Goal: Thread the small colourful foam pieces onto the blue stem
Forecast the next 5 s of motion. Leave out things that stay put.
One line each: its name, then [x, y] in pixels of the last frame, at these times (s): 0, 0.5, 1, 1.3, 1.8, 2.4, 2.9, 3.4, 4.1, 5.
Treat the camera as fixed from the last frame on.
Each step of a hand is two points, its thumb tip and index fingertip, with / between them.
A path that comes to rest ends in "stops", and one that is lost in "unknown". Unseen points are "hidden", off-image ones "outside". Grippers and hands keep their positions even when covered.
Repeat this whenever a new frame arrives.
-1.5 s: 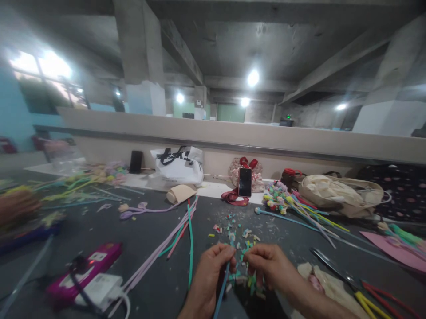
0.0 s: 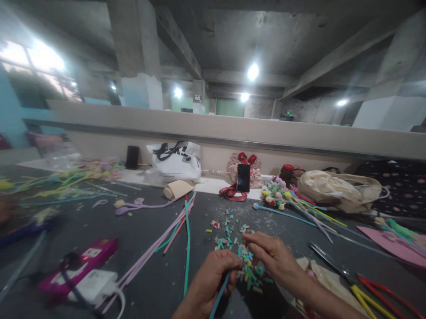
blue pipe-cleaner stem: [224, 285] [210, 271] [210, 266] [210, 264] [209, 264] [212, 262] stops
small pale foam piece: hidden hidden hidden hidden [237, 227] [238, 231] [229, 233] [228, 231] [226, 229] hidden
left hand: [242, 260]/[239, 268] [222, 235]/[219, 240] [220, 226]/[219, 232] [222, 225]/[220, 235] [223, 226]/[221, 237] [224, 227]/[222, 239] [228, 229]/[226, 236] [222, 225]/[221, 239] [224, 227]/[224, 239] [221, 226]/[221, 241]
right hand: [249, 247]/[238, 244] [264, 238]/[277, 254] [253, 244]/[249, 249] [238, 240]/[234, 244] [239, 229]/[239, 230] [238, 234]/[239, 234] [230, 237]/[231, 230] [230, 242]/[229, 234] [225, 231]/[230, 236] [235, 245]/[234, 248]

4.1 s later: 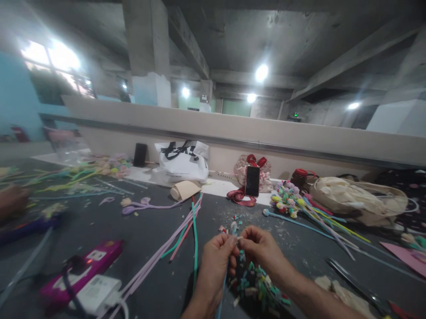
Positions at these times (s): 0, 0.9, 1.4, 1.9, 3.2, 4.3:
blue pipe-cleaner stem: [226, 270] [225, 273] [229, 274] [228, 278] [226, 281] [229, 286]
left hand: [236, 236]/[236, 250] [233, 235]/[233, 252] [239, 238]/[237, 256] [242, 241]/[239, 257] [239, 238]/[235, 253] [243, 242]/[239, 257]
right hand: [238, 241]/[243, 247] [248, 257]/[247, 261] [242, 244]/[246, 250] [245, 244]/[245, 251] [269, 244]/[267, 240] [285, 251]/[278, 250]

